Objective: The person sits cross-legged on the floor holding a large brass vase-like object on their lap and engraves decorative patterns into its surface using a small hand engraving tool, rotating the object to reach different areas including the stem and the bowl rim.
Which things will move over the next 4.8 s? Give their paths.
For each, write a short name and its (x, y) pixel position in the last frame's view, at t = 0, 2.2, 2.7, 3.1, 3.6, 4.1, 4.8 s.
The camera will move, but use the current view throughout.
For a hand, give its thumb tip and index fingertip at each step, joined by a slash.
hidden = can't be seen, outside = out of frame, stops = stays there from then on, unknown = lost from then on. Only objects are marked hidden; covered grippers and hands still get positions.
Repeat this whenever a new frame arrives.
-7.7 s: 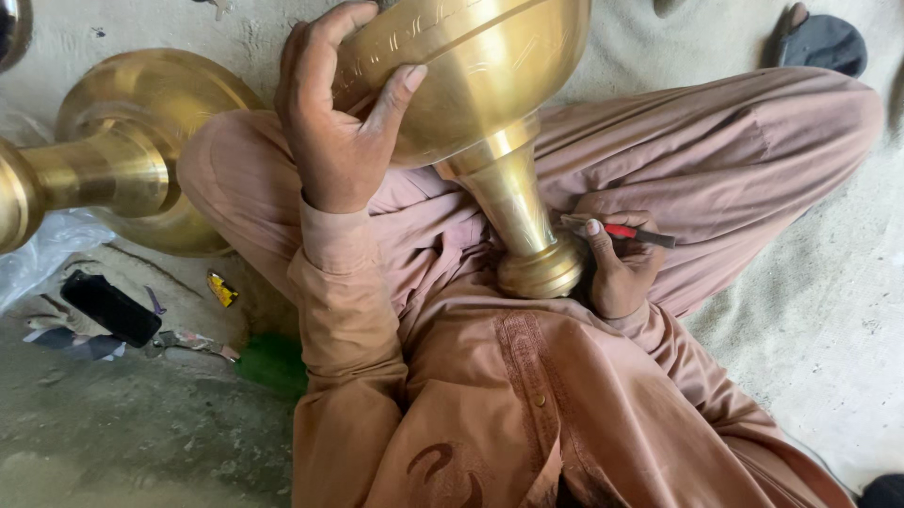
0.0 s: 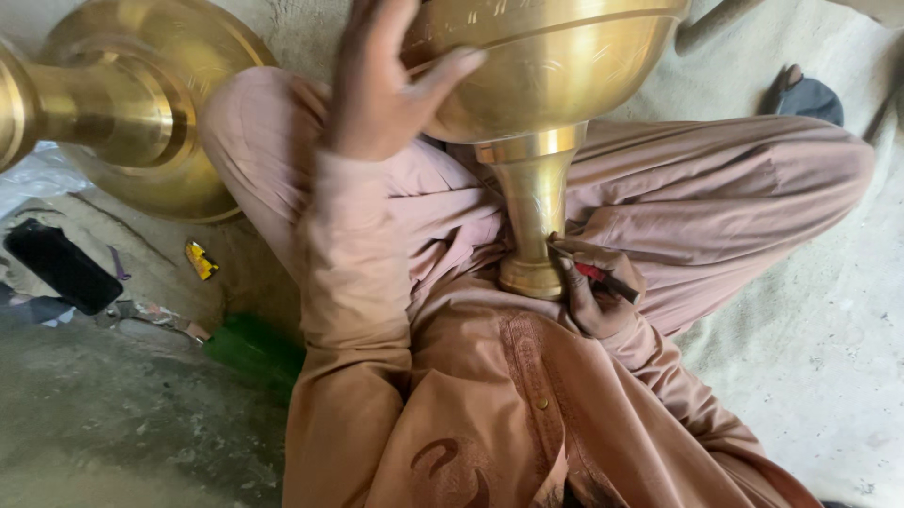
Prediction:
large engraved brass vase: (528, 99) hidden (543, 109) stops
red and black engraving tool: (596, 275) (590, 273) (606, 253) (605, 245) (616, 245) (648, 243) (605, 251)
right hand: (567, 260)/(577, 257) (566, 259)/(574, 256) (579, 246)/(586, 236) (585, 242)/(589, 232) (584, 246)/(594, 238) (604, 240)/(615, 231) (583, 249)/(586, 237)

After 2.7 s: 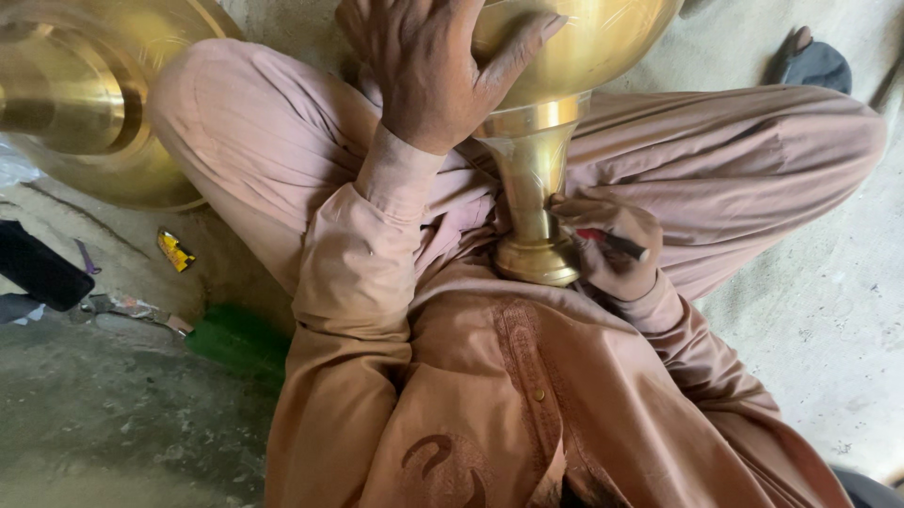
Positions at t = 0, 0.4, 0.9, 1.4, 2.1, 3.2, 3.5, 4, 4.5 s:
large engraved brass vase: (534, 82) (536, 83) (540, 84) (535, 77) (536, 79) (537, 80) (535, 81) (534, 76) (529, 6)
red and black engraving tool: (602, 238) (600, 229) (611, 229) (645, 226) (600, 235) (592, 251) (593, 250) (587, 253) (625, 245)
right hand: (573, 231)/(580, 221) (579, 226)/(583, 216) (578, 230)/(588, 221) (599, 223)/(610, 214) (577, 234)/(580, 221) (563, 234)/(578, 232) (563, 235)/(575, 230) (558, 243)/(568, 236) (592, 222)/(609, 223)

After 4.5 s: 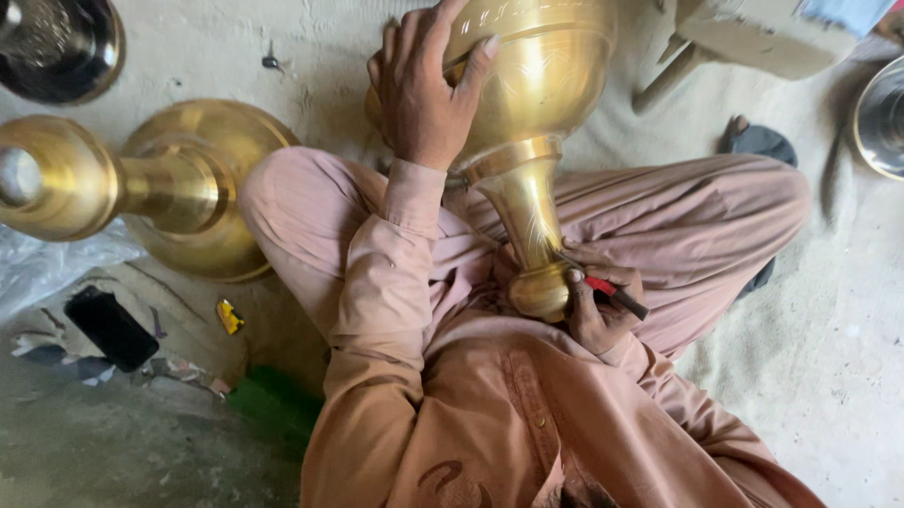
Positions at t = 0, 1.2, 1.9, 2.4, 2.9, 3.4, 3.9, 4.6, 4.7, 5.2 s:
large engraved brass vase: (503, 119) (540, 85) (539, 77) (541, 68) (541, 67) (539, 70) (543, 72) (548, 71) (548, 73) (545, 95)
red and black engraving tool: (606, 288) (781, 138) (631, 107) (626, 117) (596, 176) (576, 201) (632, 113) (604, 172) (598, 182) (709, 114)
left hand: (494, 45)/outside (479, 116)/(477, 100) (478, 125)/(480, 117) (483, 114)/(485, 103) (483, 112)/(485, 99) (483, 113)/(487, 98) (482, 122)/(486, 109) (484, 122)/(487, 112) (485, 122)/(489, 112) (467, 194)/(465, 192)
right hand: (576, 271)/(590, 270) (745, 114)/(754, 111) (599, 97)/(613, 95) (596, 108)/(612, 105) (577, 144)/(587, 146) (570, 163)/(572, 164) (600, 103)/(612, 103) (581, 147)/(590, 147) (578, 159)/(589, 159) (687, 111)/(696, 109)

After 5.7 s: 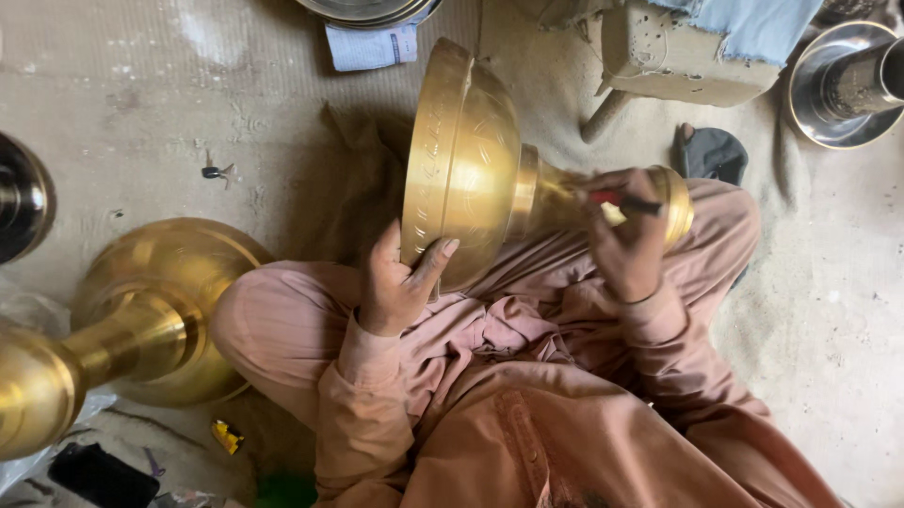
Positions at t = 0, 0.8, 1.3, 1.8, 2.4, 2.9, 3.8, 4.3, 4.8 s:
red and black engraving tool: (616, 199) (579, 245) (546, 284) (588, 197) (576, 246) (581, 268) (592, 194) (596, 204) (577, 260)
left hand: (449, 244)/(445, 223) (447, 248)/(447, 230) (446, 244)/(442, 225) (446, 251)/(444, 234) (447, 251)/(446, 234) (447, 271)/(449, 257) (466, 258)/(455, 227) stops
right hand: (583, 191)/(591, 183) (550, 226)/(563, 226) (518, 274)/(537, 258) (552, 193)/(565, 189) (548, 232)/(558, 232) (564, 257)/(596, 255) (567, 188)/(579, 183) (561, 200)/(575, 196) (551, 231)/(562, 230)

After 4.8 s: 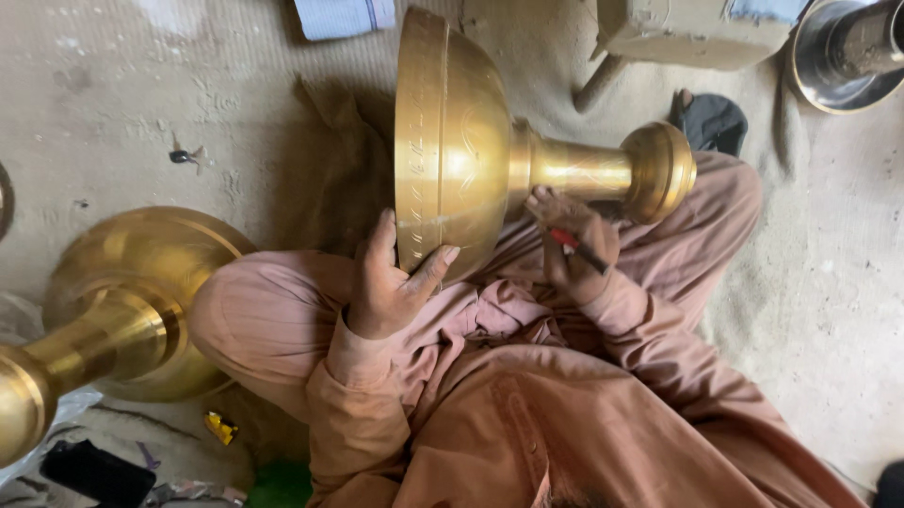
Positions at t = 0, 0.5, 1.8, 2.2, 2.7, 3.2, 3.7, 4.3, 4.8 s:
red and black engraving tool: (569, 241) (575, 227) (559, 250) (664, 97) (639, 118) (585, 177) (572, 227) (564, 253) (583, 147)
left hand: (452, 246)/(436, 213) (448, 247)/(436, 216) (450, 250)/(439, 214) (445, 298)/(431, 292) (447, 254)/(427, 219) stops
right hand: (542, 211)/(554, 211) (547, 207)/(552, 205) (537, 220)/(545, 222) (632, 116)/(641, 110) (603, 129)/(618, 124) (546, 171)/(561, 169) (543, 206)/(558, 207) (543, 220)/(545, 214) (544, 151)/(559, 146)

